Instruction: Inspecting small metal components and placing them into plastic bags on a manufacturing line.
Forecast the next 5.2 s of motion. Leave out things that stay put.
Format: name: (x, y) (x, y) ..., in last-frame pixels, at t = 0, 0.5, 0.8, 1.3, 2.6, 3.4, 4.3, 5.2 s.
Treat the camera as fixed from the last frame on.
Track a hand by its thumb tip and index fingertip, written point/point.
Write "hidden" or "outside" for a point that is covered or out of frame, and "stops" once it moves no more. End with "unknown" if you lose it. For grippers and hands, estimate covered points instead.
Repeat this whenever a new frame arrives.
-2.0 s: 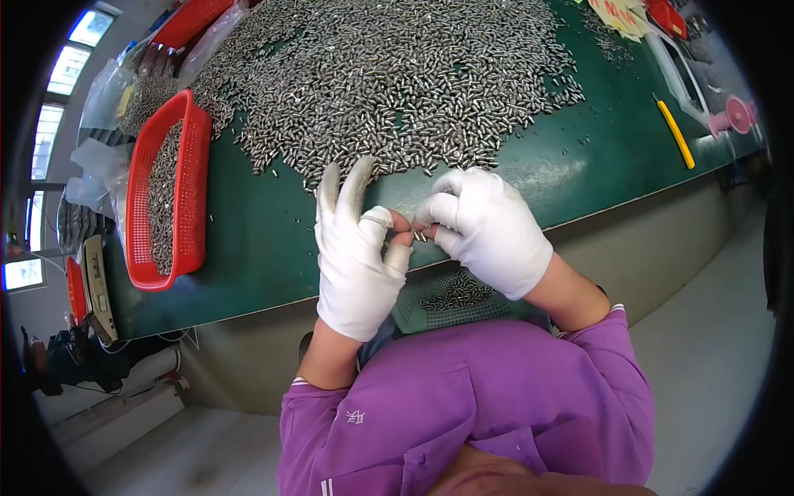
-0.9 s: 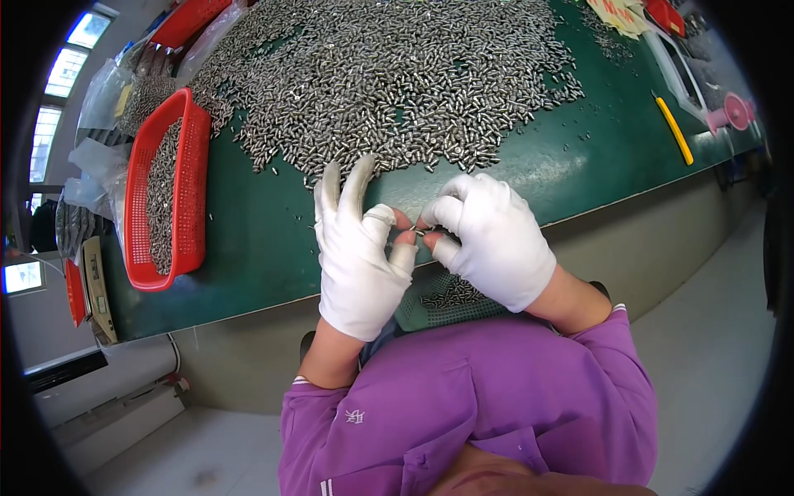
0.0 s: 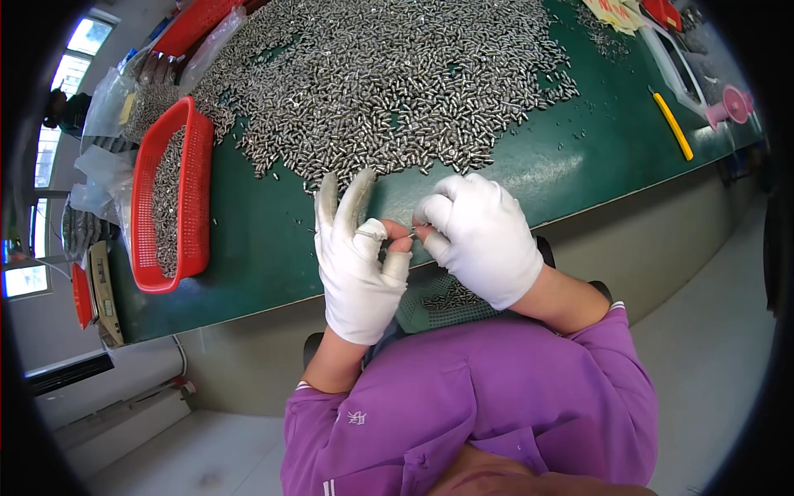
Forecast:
yellow utility knife: (674, 124) (674, 124) (674, 124) (674, 124) (467, 230) (438, 234) (482, 179) (649, 96)
small metal component: (413, 233) (413, 235) (432, 257) (413, 242) (407, 220) (413, 226) (407, 217) (411, 215)
left hand: (399, 237)/(390, 229) (403, 239)/(394, 230) (417, 273)/(411, 258) (420, 243)/(417, 226) (412, 223)/(397, 225) (417, 223)/(391, 226) (404, 221)/(390, 219) (402, 222)/(398, 220)
right hand: (430, 225)/(434, 220) (428, 229)/(434, 222) (449, 251)/(450, 240) (425, 245)/(433, 234) (475, 239)/(454, 210) (449, 242)/(428, 216) (490, 187)/(461, 158) (648, 88)/(658, 73)

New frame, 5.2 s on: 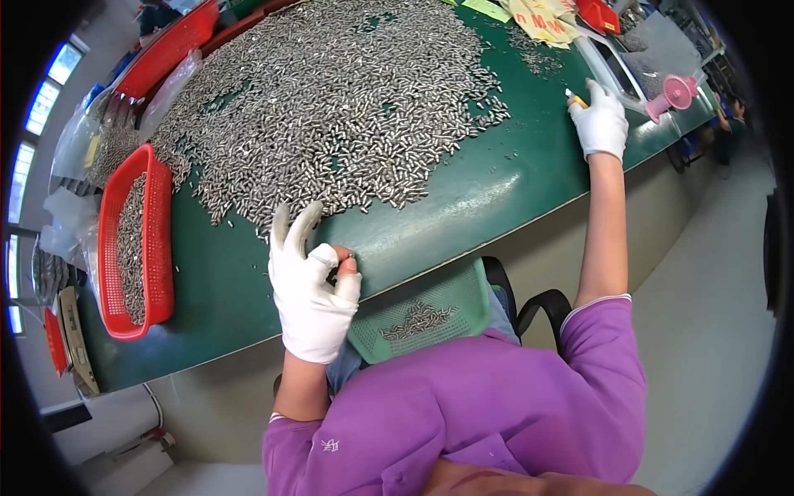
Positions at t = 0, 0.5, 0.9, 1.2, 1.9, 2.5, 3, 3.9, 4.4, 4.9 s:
yellow utility knife: (579, 104) (591, 120) stops
small metal component: (351, 254) (357, 258) (363, 265) (375, 262) (369, 262) (369, 268) hidden hidden hidden hidden
left hand: (344, 261)/(339, 260) (351, 265)/(344, 261) (358, 271)/(348, 265) (363, 272)/(355, 263) (357, 268)/(349, 259) (357, 277)/(350, 268) (321, 251)/(318, 233) (352, 263)/(352, 254) (353, 262)/(349, 253) (350, 267)/(342, 258)
right hand: (577, 97)/(587, 80) (413, 212)/(410, 206) (404, 252)/(404, 241) (389, 262)/(394, 248) (383, 265)/(392, 257) (385, 270)/(387, 260) (388, 221)/(375, 208) (391, 251)/(388, 248) (384, 255)/(383, 249) (380, 258)/(381, 251)

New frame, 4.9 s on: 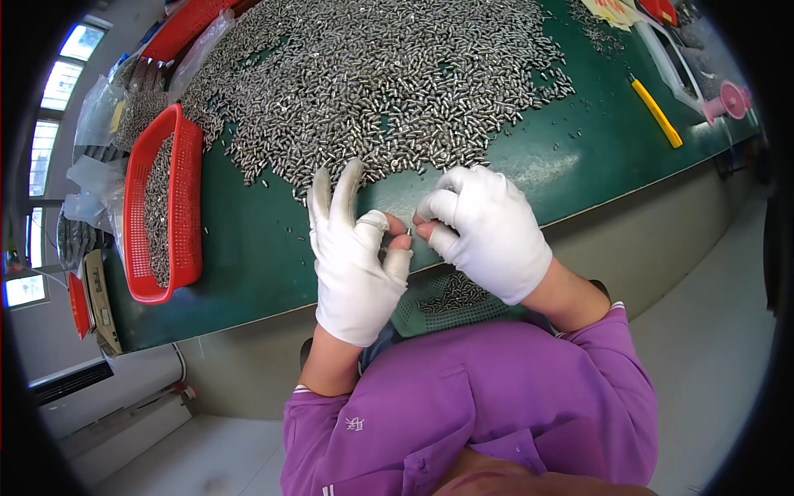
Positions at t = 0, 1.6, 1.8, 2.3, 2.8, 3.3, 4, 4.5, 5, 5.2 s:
green plastic basket: (454, 299) (454, 299) (454, 299) (458, 282) (542, 252) (667, 294) (418, 118) (61, 209) (67, 160) (65, 156)
small metal component: (411, 231) (425, 255) hidden hidden hidden hidden hidden hidden hidden hidden
left hand: (398, 235)/(390, 224) (402, 260)/(398, 256) (409, 296)/(400, 288) (393, 309)/(375, 292) (484, 288)/(484, 278) (620, 338)/(620, 342) (318, 289)/(345, 205) (89, 253)/(92, 243) (102, 224)/(76, 229) (99, 220)/(67, 226)
right hand: (432, 228)/(434, 221) (446, 250)/(442, 244) (469, 273)/(464, 271) (532, 262)/(541, 225) (596, 246)/(587, 228) (692, 317)/(690, 297) (601, 94)/(541, 80) (360, 318)/(351, 310) (357, 317)/(345, 312) (354, 318)/(344, 311)

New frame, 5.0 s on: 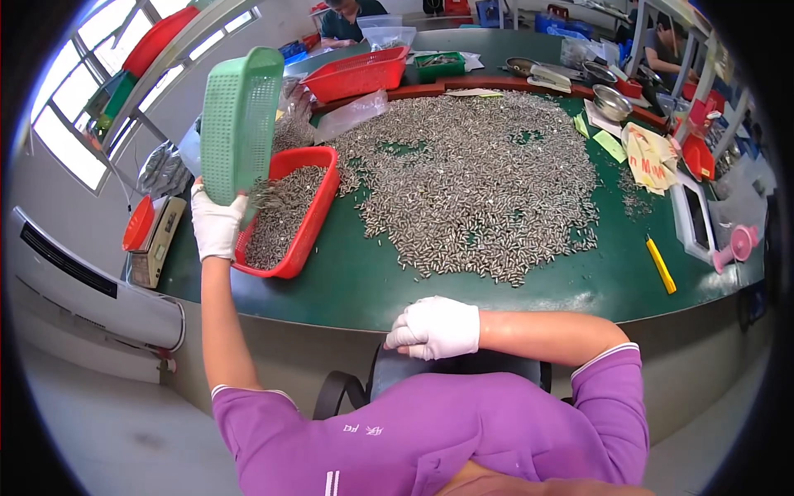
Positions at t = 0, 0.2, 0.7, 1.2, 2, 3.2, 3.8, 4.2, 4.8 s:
green plastic basket: (242, 126) (248, 124) (179, 180) (271, 127) (443, 93) (440, 99) stops
left hand: (238, 190)/(212, 176) (241, 186)/(210, 167) (177, 216)/(191, 202) (240, 192)/(267, 170) (432, 109)/(423, 126) (334, 281)/(326, 265) (333, 286)/(335, 277) (336, 279)/(338, 273) (340, 288)/(342, 280)
right hand: (402, 351)/(394, 346) (400, 350)/(394, 344) (401, 347)/(393, 341) (409, 354)/(397, 347) (603, 272)/(602, 267) (605, 275)/(607, 274) (611, 276)/(612, 278) (605, 271)/(606, 272) (613, 275)/(612, 274)

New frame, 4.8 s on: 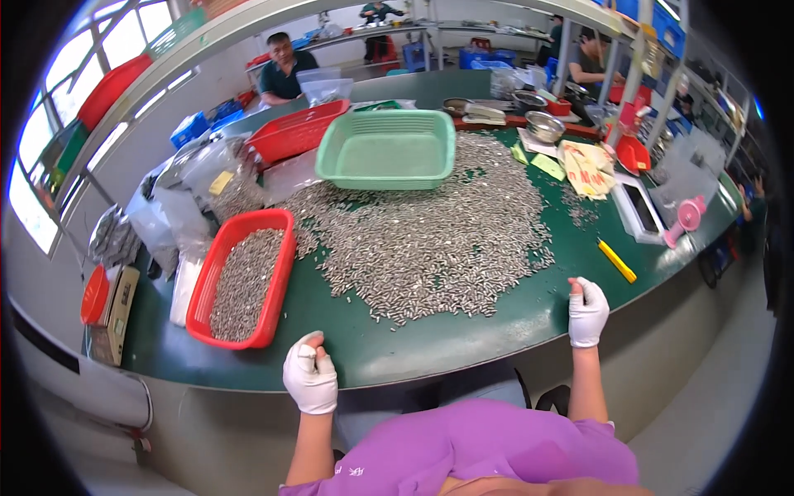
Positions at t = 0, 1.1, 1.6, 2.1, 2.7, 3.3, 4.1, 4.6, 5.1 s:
left hand: (318, 348)/(319, 341) (324, 337)/(321, 331) (234, 338)/(221, 344) (200, 312)/(206, 317) (202, 342)/(209, 339) (188, 343)/(213, 341) (445, 276)/(443, 283) (627, 230)/(624, 215) (623, 217)/(618, 215)
right hand: (575, 282)/(574, 281) (583, 273)/(583, 269) (578, 277)/(576, 274) (575, 275)/(573, 273) (565, 279)/(565, 275) (645, 251)/(643, 247) (633, 224)/(632, 226) (634, 223)/(634, 214) (630, 229)/(625, 229)

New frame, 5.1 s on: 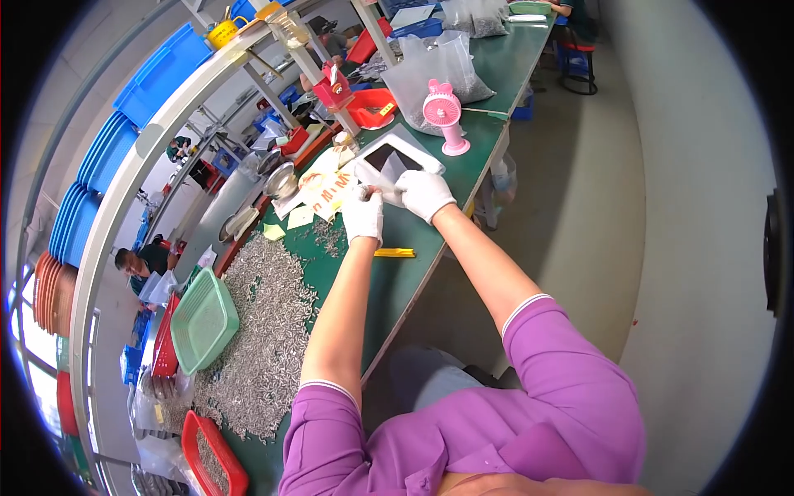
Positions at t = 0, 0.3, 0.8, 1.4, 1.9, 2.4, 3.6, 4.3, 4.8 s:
clear plastic bag: (382, 181) (382, 193) (295, 333) (360, 335) (350, 335) (323, 378) outside outside outside
clear plastic bag: hidden hidden (389, 181) (385, 164) (401, 134) (387, 322) (341, 440) (350, 438) (333, 450)
left hand: (379, 192)/(377, 193) (364, 199)/(362, 200) (253, 382)/(256, 368) (318, 367)/(323, 367) (313, 371)/(316, 368) (276, 405)/(283, 400) outside outside outside
right hand: (402, 189)/(400, 193) (400, 192)/(397, 194) (404, 188)/(405, 189) (386, 133)/(387, 132) (380, 61)/(382, 58) (337, 356)/(298, 319) outside/(362, 493) (366, 491)/(375, 487) outside

